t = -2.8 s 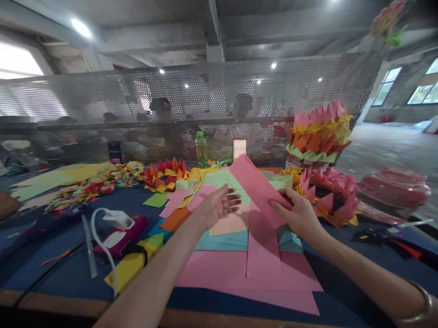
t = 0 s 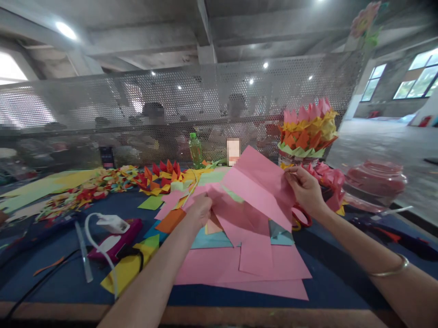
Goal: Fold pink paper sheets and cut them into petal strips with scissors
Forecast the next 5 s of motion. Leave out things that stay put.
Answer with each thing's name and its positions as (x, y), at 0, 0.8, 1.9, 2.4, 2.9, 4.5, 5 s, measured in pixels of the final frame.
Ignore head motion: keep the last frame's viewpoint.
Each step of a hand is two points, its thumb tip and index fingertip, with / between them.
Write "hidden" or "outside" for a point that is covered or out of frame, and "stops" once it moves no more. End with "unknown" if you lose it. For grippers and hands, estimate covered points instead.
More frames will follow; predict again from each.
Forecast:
creased pink paper sheet: (231, 217) (202, 197) (210, 177) (202, 182) (230, 184) (228, 181) (214, 174)
creased pink paper sheet: (261, 186) (261, 228) (248, 245) stops
yellow-handled scissors: hidden hidden (281, 205) (276, 204) (268, 203) (270, 202) (265, 206)
left hand: (224, 200)/(223, 192) (236, 212)/(241, 191) (216, 195)/(213, 189) (216, 188)/(210, 185) unknown
right hand: (286, 175)/(284, 175) (266, 201)/(260, 203) (285, 207)/(284, 202) unknown

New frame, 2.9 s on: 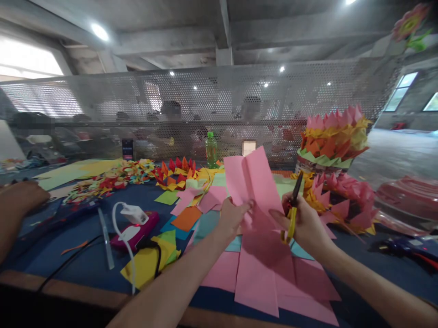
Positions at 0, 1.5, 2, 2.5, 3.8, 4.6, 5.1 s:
creased pink paper sheet: (252, 187) (248, 183) (233, 175) (225, 167) (238, 170) stops
yellow-handled scissors: (293, 211) (295, 210) (288, 214) (282, 223) (271, 227) stops
right hand: (269, 214)/(284, 206) (274, 214)/(286, 203) (273, 213)/(278, 215) (269, 223)/(270, 221) (257, 224)/(262, 232) (260, 223)/(263, 233) (257, 223)/(265, 235)

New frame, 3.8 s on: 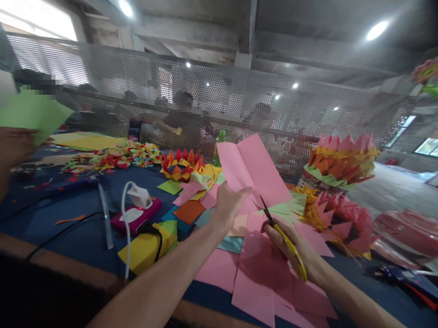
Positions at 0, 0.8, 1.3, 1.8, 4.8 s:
creased pink paper sheet: (253, 173) (253, 174) (255, 173) (255, 173) (266, 185)
yellow-handled scissors: (281, 235) (282, 236) (282, 235) (283, 235) (287, 241)
left hand: (253, 188)/(247, 182) (254, 188)/(249, 183) (255, 190)/(247, 182) (256, 190)/(251, 185) (267, 203)/(262, 196)
right hand: (268, 229)/(269, 239) (271, 229)/(270, 239) (268, 229)/(271, 242) (270, 227)/(271, 243) (278, 225)/(263, 238)

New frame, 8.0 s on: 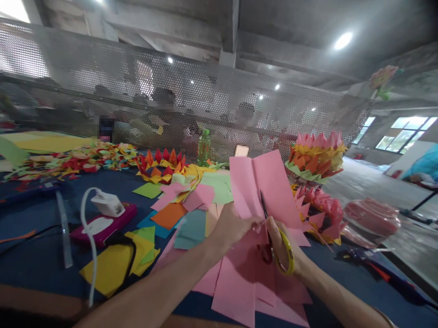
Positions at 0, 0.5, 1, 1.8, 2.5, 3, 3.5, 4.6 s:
creased pink paper sheet: (263, 195) (263, 198) (251, 208) (248, 205) (248, 206) (249, 209) (251, 213) (252, 217)
left hand: (263, 218)/(260, 223) (268, 221)/(263, 219) (242, 188)/(238, 186) (246, 195)/(242, 192) (247, 196)/(242, 192) (250, 198)/(246, 194) (253, 200)/(248, 196) (257, 204)/(250, 200)
right hand: (263, 221)/(259, 237) (266, 219)/(258, 239) (257, 231)/(265, 250) (256, 234)/(264, 254) (256, 230)/(262, 252) (257, 234)/(261, 251) (263, 230)/(267, 251) (261, 246)/(253, 241)

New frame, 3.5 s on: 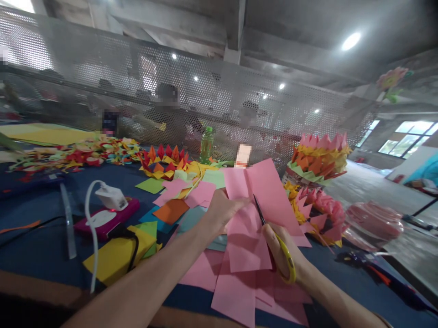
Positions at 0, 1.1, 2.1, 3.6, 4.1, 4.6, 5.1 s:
creased pink paper sheet: (254, 211) (254, 216) (251, 222) (251, 225) (250, 227) (251, 227) (251, 232)
left hand: (256, 199)/(250, 195) (260, 203)/(253, 199) (254, 194)/(251, 190) (257, 198)/(251, 196) (256, 199)/(251, 198) (258, 200)/(252, 197) (259, 203)/(255, 203)
right hand: (265, 229)/(268, 250) (263, 244)/(255, 239) (260, 228)/(266, 251) (262, 228)/(268, 254) (260, 227)/(267, 252) (259, 230)/(268, 252) (264, 225)/(268, 257)

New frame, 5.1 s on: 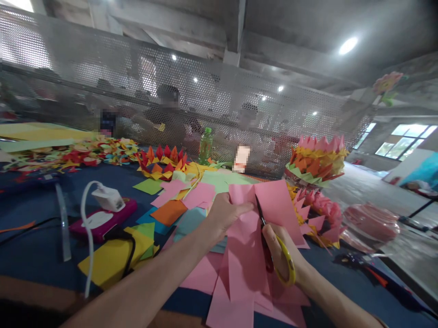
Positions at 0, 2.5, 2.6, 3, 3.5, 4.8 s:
creased pink paper sheet: (249, 233) (246, 246) (246, 246) (246, 248) (248, 255) (240, 234)
left hand: (257, 205)/(254, 205) (253, 204)/(249, 203) (253, 204)/(249, 203) (256, 205)/(251, 203) (261, 212)/(255, 208) (237, 190)/(231, 191)

